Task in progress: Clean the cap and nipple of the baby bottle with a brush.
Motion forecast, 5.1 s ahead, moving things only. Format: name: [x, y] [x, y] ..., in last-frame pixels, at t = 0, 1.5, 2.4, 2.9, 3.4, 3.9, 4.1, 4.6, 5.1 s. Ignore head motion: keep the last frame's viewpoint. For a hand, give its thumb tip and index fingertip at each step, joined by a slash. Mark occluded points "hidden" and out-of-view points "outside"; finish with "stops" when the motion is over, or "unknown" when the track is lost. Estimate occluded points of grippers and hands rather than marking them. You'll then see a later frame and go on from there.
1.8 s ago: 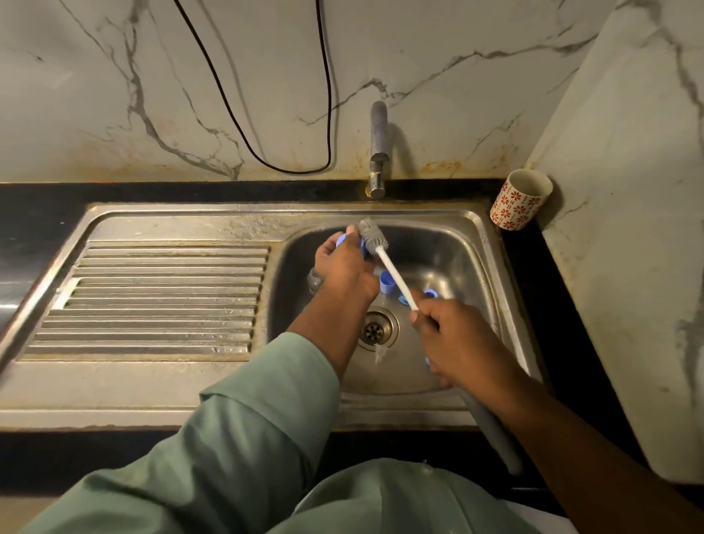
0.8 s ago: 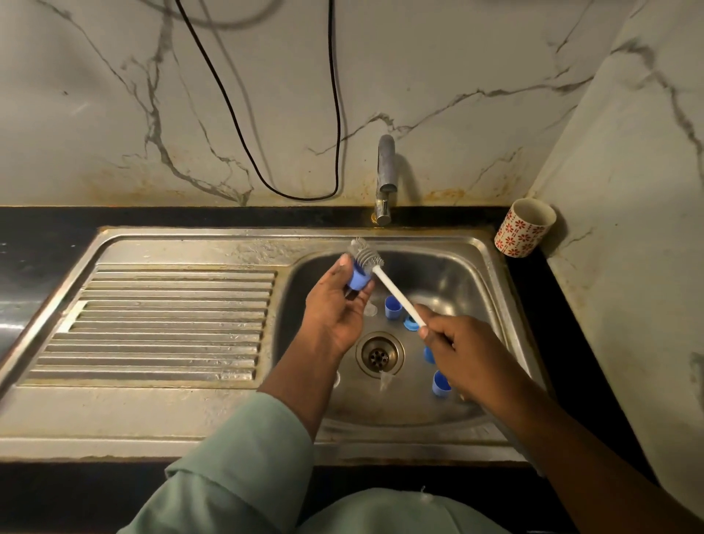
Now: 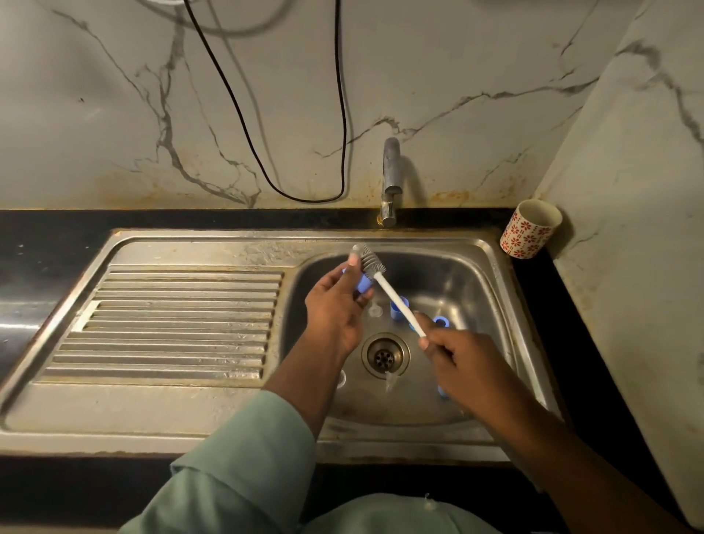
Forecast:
white and grey bottle brush: [416, 326] [412, 330] [405, 323] [415, 316] [413, 320] [414, 318] [412, 323] [443, 338] [461, 333]
periwinkle blue bottle collar ring: [361, 281] [347, 266] [361, 271] [357, 273] [349, 264] [336, 267] [334, 263] [382, 310] [391, 347]
left hand: [359, 261]/[358, 262] [327, 260]/[349, 260] [355, 254]/[354, 249] [352, 262]/[348, 245] [336, 257]/[347, 248] [326, 262]/[332, 250] [320, 258]/[328, 245] [384, 300]/[364, 260] [413, 393]/[415, 372]
right hand: [421, 342]/[414, 345] [416, 344]/[401, 340] [405, 337]/[396, 312] [424, 321]/[411, 340] [417, 330]/[414, 328] [418, 327]/[413, 320] [417, 333]/[413, 336] [446, 345]/[444, 366] [465, 336]/[459, 345]

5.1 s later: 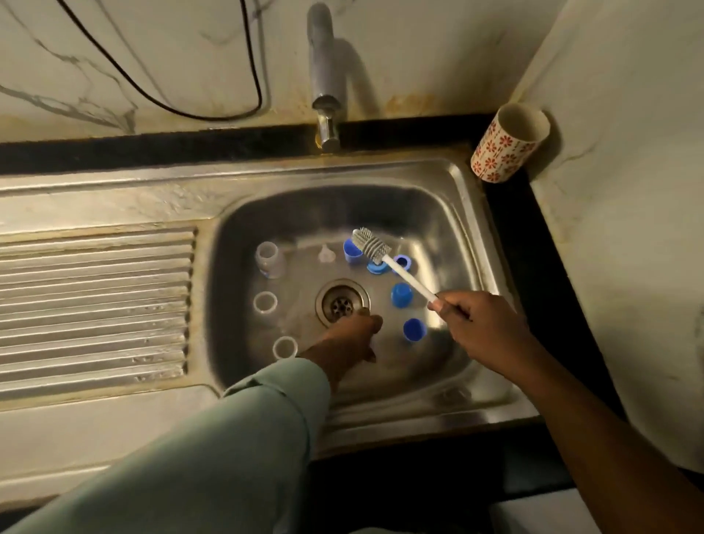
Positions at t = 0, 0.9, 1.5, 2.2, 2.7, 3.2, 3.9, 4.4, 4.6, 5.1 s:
white and grey bottle brush: [429, 296] [442, 267] [444, 265] [350, 282] [361, 302] [384, 294] [366, 309] [370, 331] [381, 280] [355, 271]
periwinkle blue bottle collar ring: [346, 315] [363, 347] stops
periwinkle blue bottle collar ring: [403, 263] [364, 256] [328, 249] [221, 263] [233, 293] [270, 278] [262, 290] [246, 287] [240, 290] [214, 284]
left hand: [375, 351]/[377, 326] [404, 262]/[396, 257] [317, 227]/[331, 252] [224, 220]/[237, 246] [232, 249]/[249, 267] [269, 242]/[274, 260] [260, 253]/[272, 270] [242, 258]/[259, 277] [237, 259]/[254, 281] [210, 248]/[235, 280]
right hand: [434, 299]/[427, 311] [445, 267]/[442, 275] [460, 268]/[454, 261] [353, 289]/[356, 286] [365, 298]/[357, 297] [386, 295]/[396, 307] [372, 312]/[384, 327] [399, 367]/[331, 316] [391, 292]/[395, 260] [381, 291]/[421, 274]

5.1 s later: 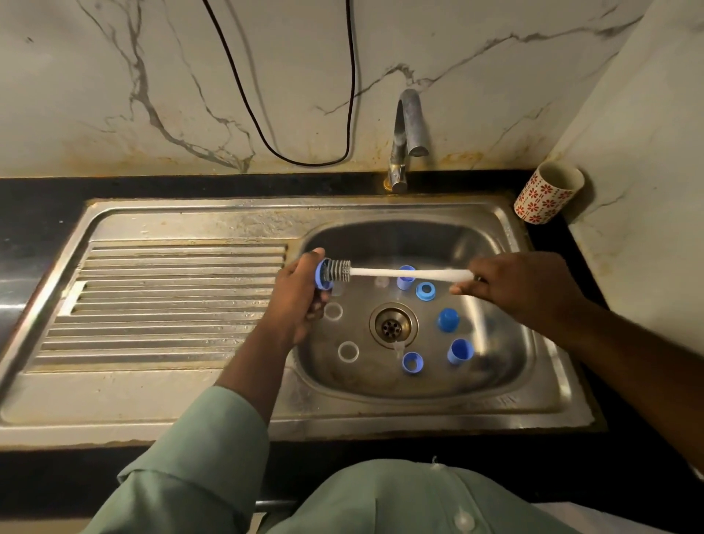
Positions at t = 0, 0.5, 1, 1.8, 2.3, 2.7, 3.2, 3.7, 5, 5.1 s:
white and grey bottle brush: [429, 274] [416, 286] [405, 308] [417, 302] [421, 302] [437, 302] [421, 302] [411, 295] [425, 291] [418, 280]
periwinkle blue bottle collar ring: [323, 274] [308, 278] [307, 281] [316, 272] [317, 266] [321, 263] [324, 247] [328, 236] [339, 247] [351, 245]
left hand: [319, 250]/[334, 275] [299, 255]/[314, 278] [300, 261]/[316, 278] [309, 253]/[330, 261] [308, 247]/[327, 263] [315, 246]/[326, 250] [331, 232]/[333, 232] [326, 217]/[326, 223] [344, 224]/[345, 231] [350, 225]/[350, 233]
right hand: [453, 287]/[482, 280] [455, 298]/[443, 277] [444, 319]/[429, 313] [452, 325]/[442, 325] [458, 319]/[453, 329] [468, 323]/[456, 327] [453, 339]/[434, 300] [434, 324]/[419, 321] [438, 310]/[437, 297] [433, 301]/[432, 290]

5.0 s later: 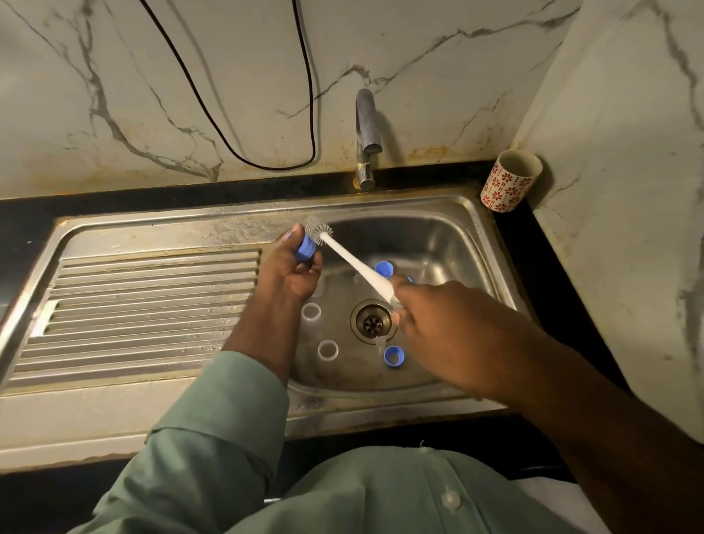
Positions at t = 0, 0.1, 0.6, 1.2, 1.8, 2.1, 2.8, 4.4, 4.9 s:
white and grey bottle brush: [380, 283] [374, 273] [379, 284] [375, 299] [388, 282] [398, 274] [418, 291] [398, 273] [407, 280]
periwinkle blue bottle collar ring: [306, 248] [317, 245] [316, 256] [304, 255] [319, 244] [334, 236] [331, 234] [333, 236] [336, 241]
left hand: [308, 224]/[311, 232] [313, 225]/[317, 233] [315, 238]/[317, 241] [309, 235]/[314, 237] [323, 227]/[323, 228] [334, 226]/[334, 227] [335, 220]/[328, 219] [334, 221]/[335, 224] [337, 228]/[332, 224]
right hand: [392, 300]/[393, 288] [388, 292]/[389, 282] [402, 308]/[401, 300] [389, 327]/[385, 304] [403, 309]/[398, 290] [413, 306]/[407, 281] [427, 315]/[414, 289] [422, 304]/[417, 294] [417, 308]/[407, 278]

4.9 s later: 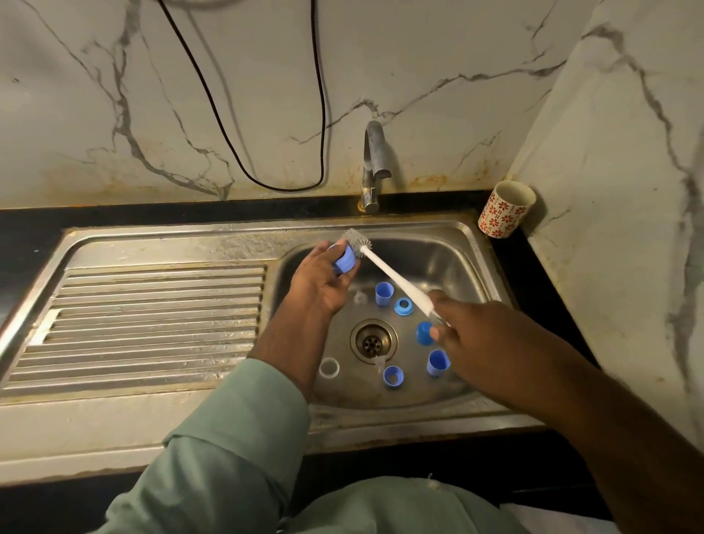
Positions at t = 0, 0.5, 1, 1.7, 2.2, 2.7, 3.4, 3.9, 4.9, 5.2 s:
white and grey bottle brush: [416, 295] [401, 303] [416, 299] [409, 308] [400, 303] [380, 300] [378, 289] [386, 291] [422, 289] [444, 296]
periwinkle blue bottle collar ring: [344, 259] [330, 260] [336, 250] [310, 249] [321, 259] [308, 250] [308, 248] [316, 251] [361, 255] [390, 272]
left hand: [347, 246]/[341, 242] [334, 246]/[333, 250] [338, 235]/[338, 238] [329, 240]/[313, 239] [312, 244]/[317, 238] [300, 233]/[313, 236] [297, 231]/[307, 238] [301, 235]/[313, 240] [347, 243]/[353, 247] [383, 258]/[391, 265]
right hand: [426, 321]/[416, 294] [413, 338]/[407, 290] [429, 330]/[423, 283] [423, 341]/[410, 301] [415, 332]/[401, 289] [401, 336]/[385, 293] [398, 321]/[383, 290] [411, 321]/[392, 305] [440, 315]/[427, 286] [458, 318]/[445, 299]

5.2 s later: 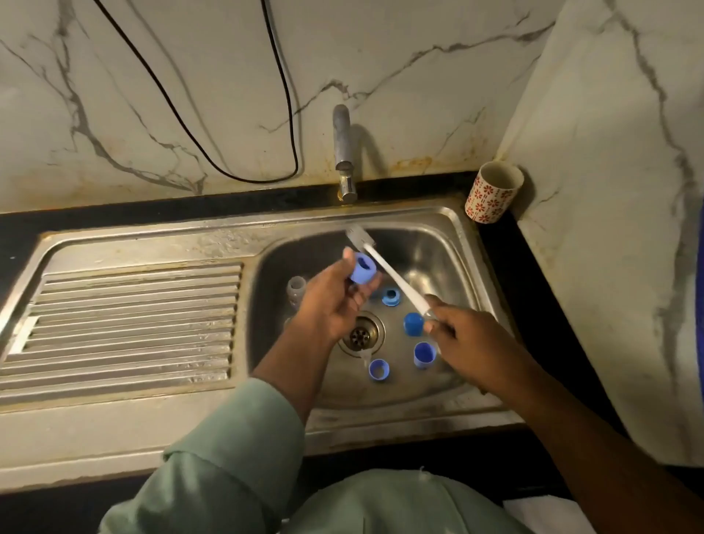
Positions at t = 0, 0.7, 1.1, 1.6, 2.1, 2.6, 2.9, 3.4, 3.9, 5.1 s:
white and grey bottle brush: [412, 295] [454, 302] [449, 276] [454, 301] [369, 303] [339, 317] [336, 315] [326, 333] [337, 343] [344, 307]
periwinkle blue bottle collar ring: [362, 269] [390, 329] [401, 353] stops
sky blue bottle collar ring: [391, 297] [391, 297] [374, 294] [351, 289] [251, 315] [236, 310] [236, 306] [246, 293] [250, 286] [252, 284]
left hand: [353, 255]/[364, 260] [407, 366]/[407, 328] [395, 306]/[401, 281] [353, 276]/[362, 286] [243, 298]/[254, 321] [228, 291]/[236, 310] [231, 286]/[240, 306] [240, 270]/[249, 292] [240, 263]/[255, 282] [250, 263]/[260, 288]
right hand: [426, 319]/[415, 298] [468, 319]/[461, 298] [460, 294]/[457, 271] [483, 321]/[481, 307] [410, 313]/[392, 287] [373, 333]/[368, 306] [367, 334]/[364, 313] [362, 355]/[353, 333] [367, 361]/[361, 365] [373, 322]/[375, 303]

